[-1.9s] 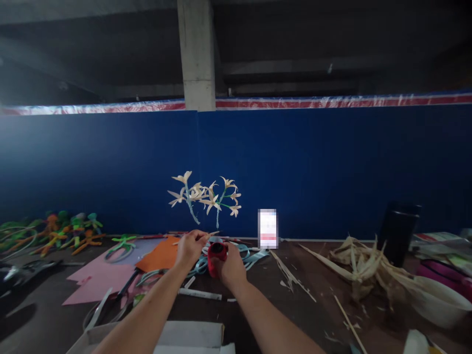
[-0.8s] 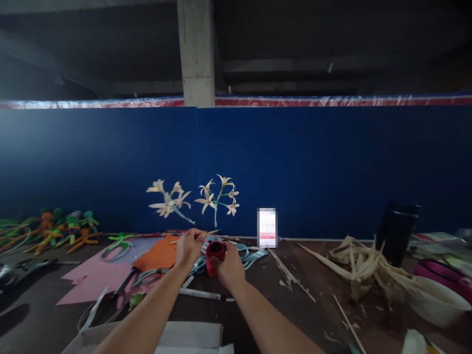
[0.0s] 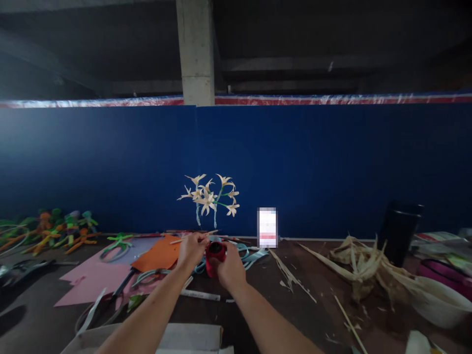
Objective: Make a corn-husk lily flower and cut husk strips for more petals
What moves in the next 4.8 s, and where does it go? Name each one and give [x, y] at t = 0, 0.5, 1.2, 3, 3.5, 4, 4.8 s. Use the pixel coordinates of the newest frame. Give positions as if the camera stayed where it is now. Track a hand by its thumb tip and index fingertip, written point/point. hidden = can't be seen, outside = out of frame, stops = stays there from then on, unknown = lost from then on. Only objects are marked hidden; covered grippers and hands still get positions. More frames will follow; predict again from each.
corn-husk lily sprig with blue stem: [198, 197] [193, 200] [188, 209] [164, 238] [157, 249] [166, 238] [172, 216]
left hand: [208, 239]/[207, 242] [208, 241]/[208, 245] [208, 242]/[208, 247] [207, 244]/[208, 252] [206, 244]/[209, 250] [206, 241]/[205, 246] [206, 234]/[205, 242]

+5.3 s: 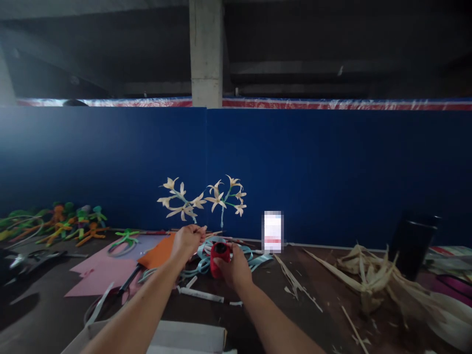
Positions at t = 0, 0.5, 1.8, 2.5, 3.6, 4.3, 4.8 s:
corn-husk lily sprig with blue stem: [181, 202] [167, 211] [188, 200] [198, 196] [204, 195] [198, 191] [200, 191]
left hand: [207, 225]/[205, 235] [205, 228]/[204, 237] [210, 226]/[207, 234] [214, 223]/[213, 228] [217, 231]/[214, 236] [218, 225]/[214, 231] [218, 228]/[216, 233]

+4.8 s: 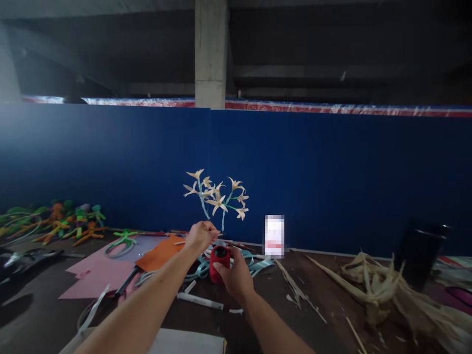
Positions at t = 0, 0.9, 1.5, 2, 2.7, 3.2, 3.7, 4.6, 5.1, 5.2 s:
corn-husk lily sprig with blue stem: [201, 193] [189, 200] [169, 189] [153, 197] [202, 259] hidden hidden hidden hidden hidden
left hand: [219, 230]/[217, 236] [216, 238]/[214, 241] [208, 230]/[205, 234] [189, 285]/[182, 292] outside unknown
right hand: [219, 264]/[227, 250] [219, 264]/[226, 250] [219, 264]/[229, 246] [196, 266]/[194, 263] unknown

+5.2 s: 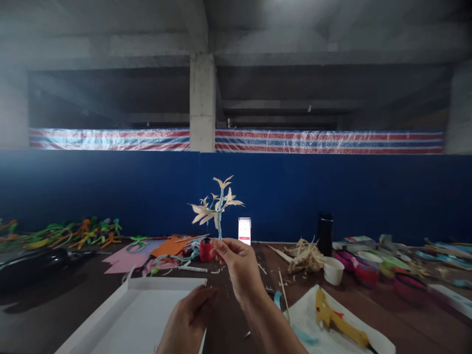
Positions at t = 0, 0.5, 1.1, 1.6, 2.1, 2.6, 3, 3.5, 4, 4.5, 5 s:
corn-husk lily sprig with blue stem: [218, 206] [219, 205] [220, 206] [209, 215] [202, 218] [208, 221] [212, 224] [214, 229] [210, 235] [209, 237] [208, 239]
left hand: [219, 298]/[226, 295] [219, 297]/[224, 290] [227, 282]/[228, 284] [207, 262]/[206, 253] [207, 242]/[203, 243] [207, 245]/[205, 241] [206, 252]/[205, 243] [203, 253]/[201, 248] [207, 255]/[201, 245] [207, 257]/[199, 248] [205, 252]/[203, 253]
right hand: [214, 240]/[212, 246] [218, 237]/[214, 242] [218, 235]/[215, 243] [212, 246]/[207, 250] [202, 253]/[194, 249] [216, 236]/[214, 233] [214, 237]/[212, 235] [214, 240]/[214, 239] [208, 252]/[210, 247] [209, 250]/[209, 250] [208, 254]/[209, 251]

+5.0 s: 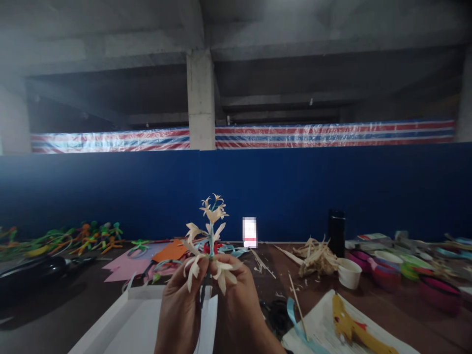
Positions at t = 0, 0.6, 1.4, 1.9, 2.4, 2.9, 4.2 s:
corn-husk lily sprig with blue stem: [210, 248] [210, 248] [208, 249] [208, 246] [212, 239] [182, 225] [174, 207]
left hand: [207, 264]/[205, 265] [208, 265]/[205, 264] [206, 262]/[205, 265] [206, 264]/[204, 254] [213, 289]/[210, 288] [188, 263]/[184, 263] [188, 239]/[184, 240]
right hand: [210, 267]/[212, 263] [208, 268]/[211, 263] [211, 264]/[211, 264] [208, 264]/[210, 261] [215, 251]/[213, 252] [227, 257]/[225, 255] [187, 277]/[185, 282]

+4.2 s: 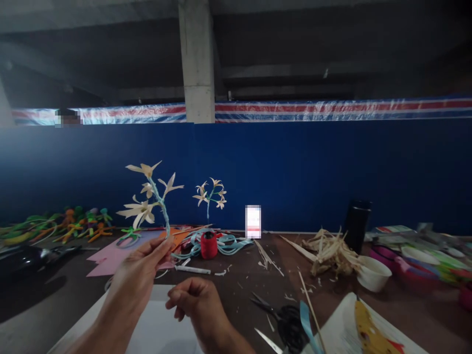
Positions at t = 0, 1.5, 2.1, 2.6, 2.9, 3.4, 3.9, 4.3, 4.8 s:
corn-husk lily sprig with blue stem: [153, 197] [171, 189] [177, 194] [178, 197] [177, 197] [178, 196] [181, 193] [181, 194] [186, 192]
left hand: [174, 242]/[170, 241] [185, 209]/[181, 209] [192, 213]/[190, 213] [191, 214]/[190, 215] [192, 215]/[190, 215] [191, 214]/[191, 214] [192, 213]/[192, 213] [194, 214]/[194, 214] [199, 220]/[199, 221]

